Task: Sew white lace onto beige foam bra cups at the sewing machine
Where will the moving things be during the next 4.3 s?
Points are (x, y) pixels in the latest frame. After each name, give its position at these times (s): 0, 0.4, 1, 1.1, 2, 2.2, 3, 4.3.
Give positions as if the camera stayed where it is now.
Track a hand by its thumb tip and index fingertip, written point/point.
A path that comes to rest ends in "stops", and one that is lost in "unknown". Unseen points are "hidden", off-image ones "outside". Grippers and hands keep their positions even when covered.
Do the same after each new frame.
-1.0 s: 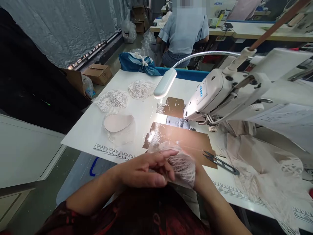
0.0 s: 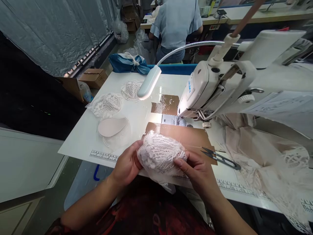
beige foam bra cup with white lace: (161, 155) (165, 159) (162, 169) (162, 169) (163, 167) (161, 166) (161, 125) (163, 119)
left hand: (139, 144)/(150, 142) (159, 172)/(160, 164) (162, 172)/(161, 165) (163, 172)/(162, 164) (168, 152)/(165, 157) (166, 144)/(159, 150) (177, 140)/(172, 141) (170, 124)/(176, 118)
right hand: (176, 158)/(179, 166) (179, 152)/(182, 157) (166, 157)/(167, 162) (167, 155)/(169, 161) (170, 153)/(171, 154) (173, 149)/(171, 148) (184, 138)/(176, 137) (190, 137)/(177, 129)

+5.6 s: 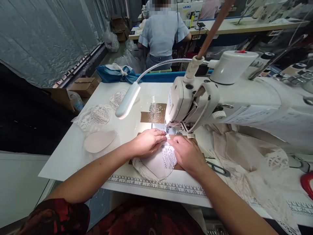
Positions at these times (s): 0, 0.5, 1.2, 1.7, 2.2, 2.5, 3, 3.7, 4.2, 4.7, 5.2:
beige foam bra cup with white lace: (155, 158) (154, 152) (152, 149) (152, 148) (152, 149) (156, 150) (154, 146) (154, 146) (153, 145) (152, 146) (149, 138)
left hand: (162, 143)/(168, 139) (160, 139)/(167, 134) (138, 136)/(135, 142) (137, 136)/(133, 142) (145, 145)/(150, 145) (160, 156)/(161, 148) (164, 152)/(163, 147) (159, 150)/(165, 149) (160, 152)/(170, 150) (159, 151)/(168, 143) (159, 142)/(167, 138)
right hand: (177, 146)/(168, 142) (175, 143)/(167, 136) (149, 156)/(144, 145) (148, 156)/(144, 146) (155, 155)/(147, 143) (180, 149)/(172, 144) (180, 151)/(173, 147) (181, 155)/(170, 154) (181, 154)/(171, 152) (178, 153)/(170, 151) (177, 148)/(169, 145)

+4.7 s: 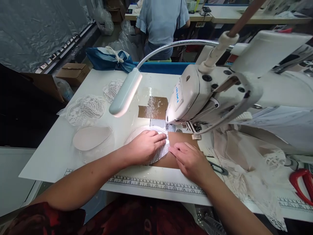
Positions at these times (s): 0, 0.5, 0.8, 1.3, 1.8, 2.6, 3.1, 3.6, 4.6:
beige foam bra cup with white lace: (151, 144) (147, 135) (147, 128) (147, 123) (150, 141) (151, 141) (151, 139) (151, 139) (152, 132)
left hand: (158, 149)/(167, 141) (158, 140)/(167, 136) (159, 135)/(167, 133) (156, 129)/(166, 127) (158, 138)/(154, 138) (163, 140)/(165, 135) (162, 137)/(164, 132) (164, 145)/(167, 139) (161, 138)/(165, 132)
right hand: (178, 152)/(169, 149) (177, 146)/(168, 143) (176, 142)/(166, 133) (176, 141)/(166, 133) (178, 141)/(168, 136) (176, 142)/(166, 138) (173, 147)/(165, 142) (168, 153)/(163, 150) (170, 146)/(165, 143)

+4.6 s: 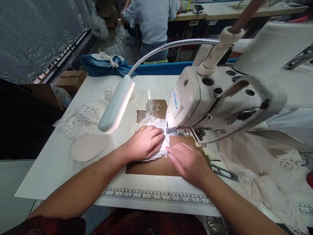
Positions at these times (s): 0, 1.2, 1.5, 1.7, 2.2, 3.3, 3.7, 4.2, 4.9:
beige foam bra cup with white lace: (152, 138) (151, 131) (150, 131) (150, 130) (151, 131) (151, 131) (151, 130) stops
left hand: (162, 145)/(165, 137) (163, 140)/(167, 133) (162, 146)/(167, 138) (162, 149)/(167, 141) (163, 147)/(169, 140) (163, 147)/(167, 143) (162, 148)/(167, 143) (162, 145)/(165, 142) (164, 140)/(165, 139)
right hand: (172, 153)/(167, 149) (174, 145)/(166, 139) (176, 144)/(168, 137) (177, 144)/(169, 136) (178, 146)/(168, 137) (178, 147)/(167, 138) (178, 146)/(167, 137) (178, 148)/(167, 142) (181, 147)/(167, 136)

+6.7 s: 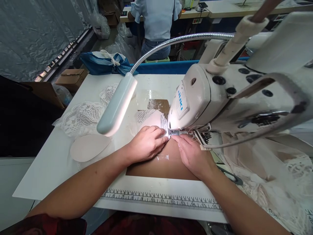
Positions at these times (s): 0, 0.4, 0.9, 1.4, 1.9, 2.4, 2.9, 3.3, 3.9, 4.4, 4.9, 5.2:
beige foam bra cup with white lace: (152, 126) (153, 126) (152, 124) (145, 117) (139, 113) stops
beige foam bra cup with white lace: (90, 148) (90, 148) (90, 148) (90, 148) (85, 149) (138, 182) (157, 163) (158, 163) (158, 158) (155, 157) (153, 153) (152, 151)
left hand: (165, 144)/(168, 139) (165, 146)/(168, 141) (164, 142)/(167, 136) (158, 133)/(160, 124) (106, 130)/(99, 118) (133, 174)/(136, 163) (156, 140)/(159, 136) (167, 153)/(169, 142) (167, 149)/(170, 143) (165, 147)/(169, 135) (167, 157)/(170, 144) (166, 158)/(169, 146)
right hand: (181, 143)/(171, 136) (180, 145)/(168, 138) (178, 146)/(168, 138) (176, 147)/(169, 140) (176, 148)/(169, 142) (180, 152)/(173, 149) (175, 156)/(170, 154) (176, 150)/(171, 145) (176, 147)/(170, 140) (176, 145)/(170, 138) (182, 143)/(173, 141) (180, 148)/(169, 142)

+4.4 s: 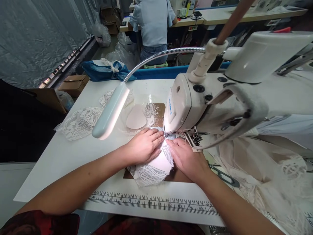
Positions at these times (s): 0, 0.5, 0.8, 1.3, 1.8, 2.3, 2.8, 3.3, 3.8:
beige foam bra cup with white lace: (153, 160) (151, 156) (150, 154) (148, 151) (148, 150) (148, 147) stops
left hand: (162, 150)/(165, 138) (164, 159)/(167, 147) (162, 160)/(165, 149) (158, 149)/(164, 142) (160, 155)/(169, 147) (149, 141)/(141, 143) (153, 145)/(147, 145) (158, 145)/(161, 141) (157, 149)/(167, 146)
right hand: (173, 147)/(167, 141) (178, 145)/(170, 143) (176, 150)/(166, 145) (175, 149)/(165, 142) (173, 148)/(165, 142) (165, 162)/(161, 157) (164, 160)/(161, 154) (164, 160)/(161, 153) (173, 151)/(165, 145)

